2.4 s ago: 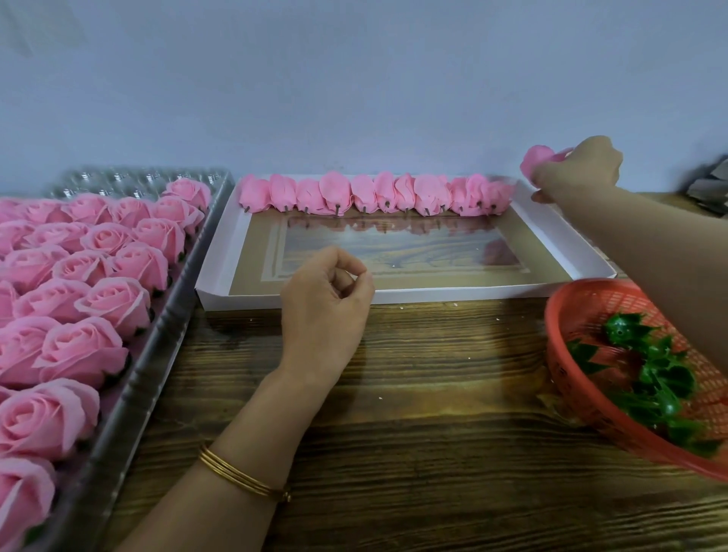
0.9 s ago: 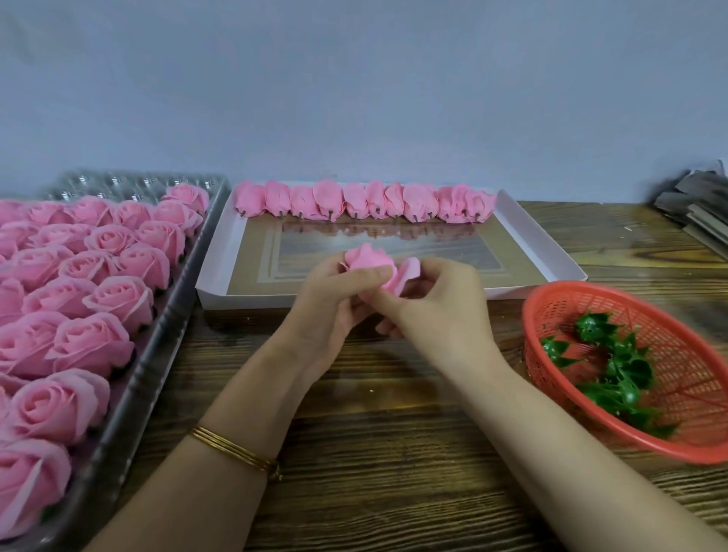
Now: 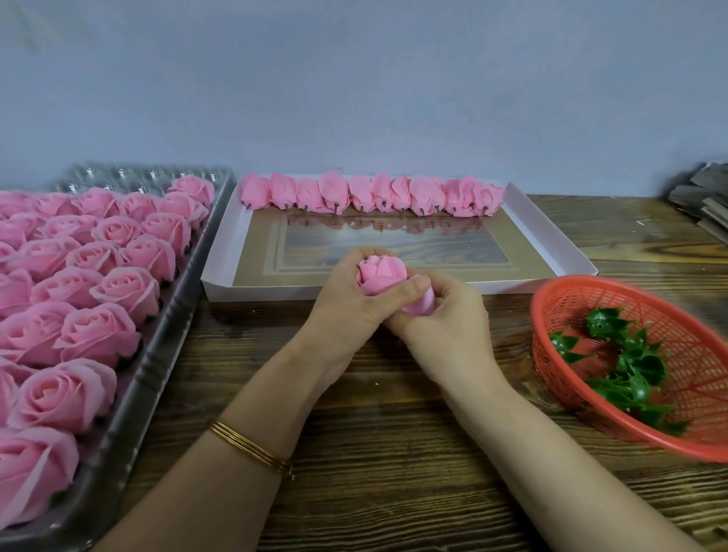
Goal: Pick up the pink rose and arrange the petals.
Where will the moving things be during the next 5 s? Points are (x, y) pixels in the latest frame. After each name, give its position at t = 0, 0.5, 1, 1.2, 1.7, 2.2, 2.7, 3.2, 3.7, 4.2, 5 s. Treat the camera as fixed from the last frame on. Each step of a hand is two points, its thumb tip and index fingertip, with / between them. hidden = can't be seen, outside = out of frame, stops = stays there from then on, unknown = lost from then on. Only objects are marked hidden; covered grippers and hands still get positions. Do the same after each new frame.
left hand: (428, 287)/(400, 264) (397, 269)/(389, 263) (402, 267)/(394, 264) (395, 258)/(395, 260) (390, 255)/(392, 258) (400, 259)/(403, 251) (386, 257)/(391, 255) (400, 266)/(405, 260) stops
right hand: (371, 300)/(376, 284) (381, 299)/(397, 285) (394, 293)/(417, 268) (387, 290)/(404, 273) (389, 291)/(393, 280) (396, 277)/(394, 282) (395, 278)/(405, 289) (410, 278)/(415, 291) (414, 281)/(410, 292) (410, 281)/(402, 288) (407, 278)/(419, 280)

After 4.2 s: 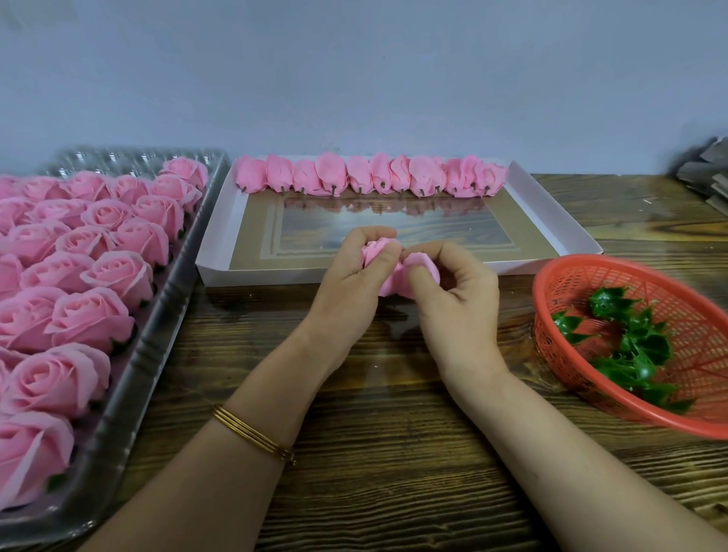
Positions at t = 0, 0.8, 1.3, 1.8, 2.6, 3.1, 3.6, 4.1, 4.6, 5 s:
pink rose bud: (394, 264) (392, 263) (386, 261) (378, 255) (370, 251) (373, 252) (370, 254) (388, 274) (374, 260) (361, 254)
left hand: (399, 245)/(404, 237) (400, 245)/(405, 235) (397, 237)/(404, 232) (396, 236)/(393, 230) (401, 248)/(389, 223) (411, 251)/(386, 219) (406, 252)/(385, 218) (421, 282)/(412, 230) (402, 251)/(397, 230) (406, 240)/(380, 222)
right hand: (409, 262)/(400, 269) (406, 259)/(418, 261) (400, 248)/(389, 274) (381, 276)/(388, 267) (371, 289)/(400, 264) (359, 294)/(379, 288) (389, 290)/(395, 265) (390, 260)/(393, 266) (406, 259)/(397, 262) (358, 306)/(367, 288)

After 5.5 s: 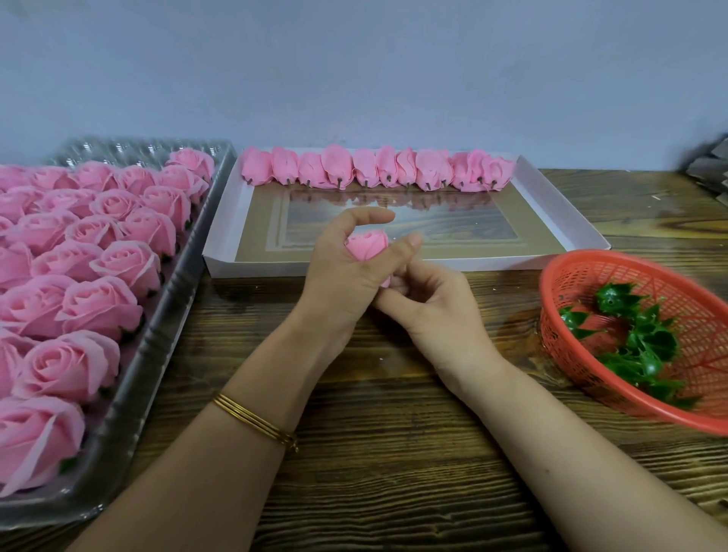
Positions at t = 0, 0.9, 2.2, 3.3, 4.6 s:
pink rose bud: (369, 248) (367, 248) (385, 263) (357, 242) (368, 247)
left hand: (421, 239)/(396, 217) (414, 240)/(391, 213) (422, 276)/(421, 236) (407, 222)/(393, 224) (420, 242)/(410, 230)
right hand: (365, 290)/(364, 284) (358, 299)/(381, 284) (390, 249)/(389, 251) (364, 299)/(377, 269) (361, 296)/(385, 287)

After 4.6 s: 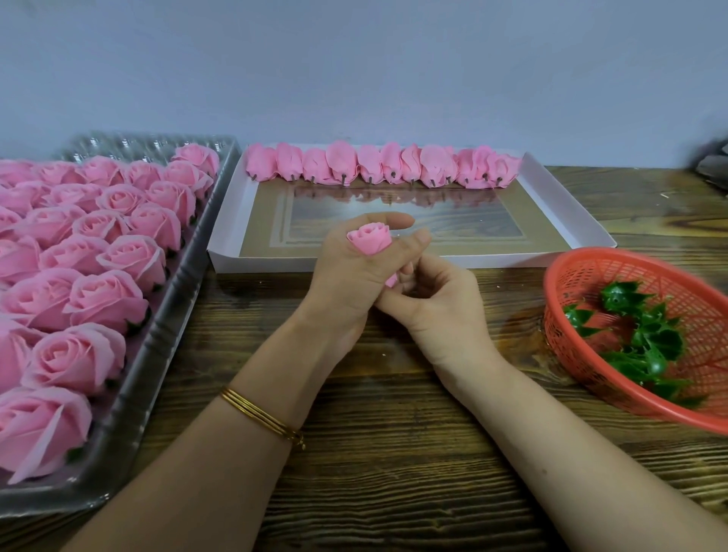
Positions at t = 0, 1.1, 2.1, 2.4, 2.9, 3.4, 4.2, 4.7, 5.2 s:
pink rose bud: (372, 242) (374, 240) (376, 242) (377, 240) (386, 246) (393, 261) (388, 252) (377, 241) (378, 245)
left hand: (424, 238)/(414, 226) (424, 239)/(420, 240) (421, 225)/(419, 257) (424, 232)/(430, 259) (418, 238)/(406, 265) (430, 255)/(414, 269) (426, 239)/(405, 272) (418, 225)/(412, 249) (428, 227)/(437, 251)
right hand: (364, 291)/(389, 283) (366, 289)/(376, 278) (370, 280)/(381, 246) (372, 287)/(382, 275) (419, 246)/(419, 254) (398, 251)/(398, 257) (425, 244)/(399, 251) (367, 293)/(381, 264) (375, 291)/(373, 274)

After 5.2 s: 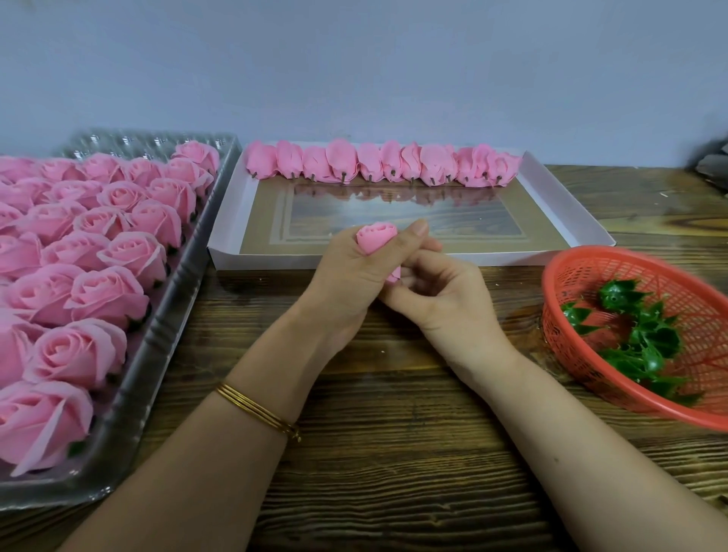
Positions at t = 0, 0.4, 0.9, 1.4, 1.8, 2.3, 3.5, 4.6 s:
pink rose bud: (378, 242) (369, 240) (373, 241) (374, 241) (376, 242) (374, 242) (390, 256) (374, 243)
left hand: (427, 225)/(436, 249) (411, 218)/(422, 242) (424, 229)/(431, 251) (418, 225)/(422, 245) (425, 230)/(432, 250) (422, 226)/(428, 244) (421, 253)/(406, 273) (412, 225)/(400, 269)
right hand: (374, 288)/(373, 271) (363, 292)/(375, 267) (369, 287)/(370, 270) (366, 287)/(382, 268) (373, 284)/(375, 281) (369, 287)/(381, 272) (400, 249)/(407, 246) (420, 245)/(400, 252)

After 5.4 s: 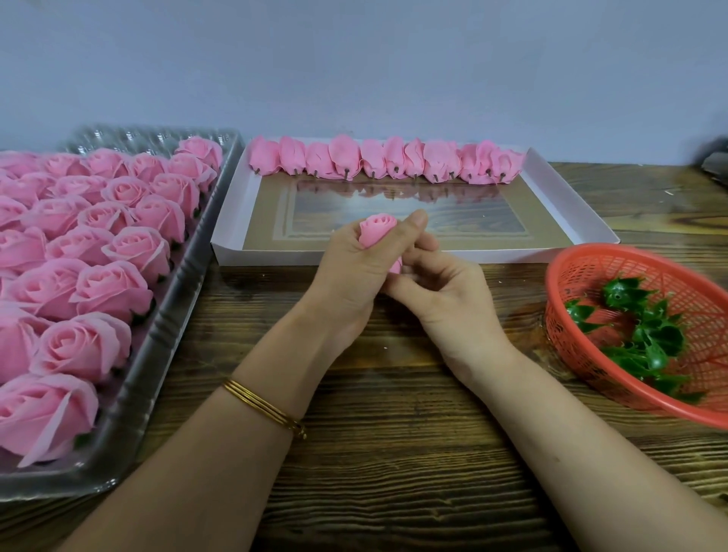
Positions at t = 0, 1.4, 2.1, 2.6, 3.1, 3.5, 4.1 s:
left hand: (426, 219)/(430, 245) (415, 214)/(431, 240) (417, 214)/(430, 243) (430, 222)/(435, 246) (417, 219)/(417, 260) (415, 221)/(420, 257) (425, 225)/(440, 252)
right hand: (376, 279)/(372, 260) (372, 280)/(388, 258) (375, 274)/(379, 260) (378, 279)/(383, 260) (381, 266)/(379, 273) (377, 274)/(382, 257) (378, 257)/(379, 269)

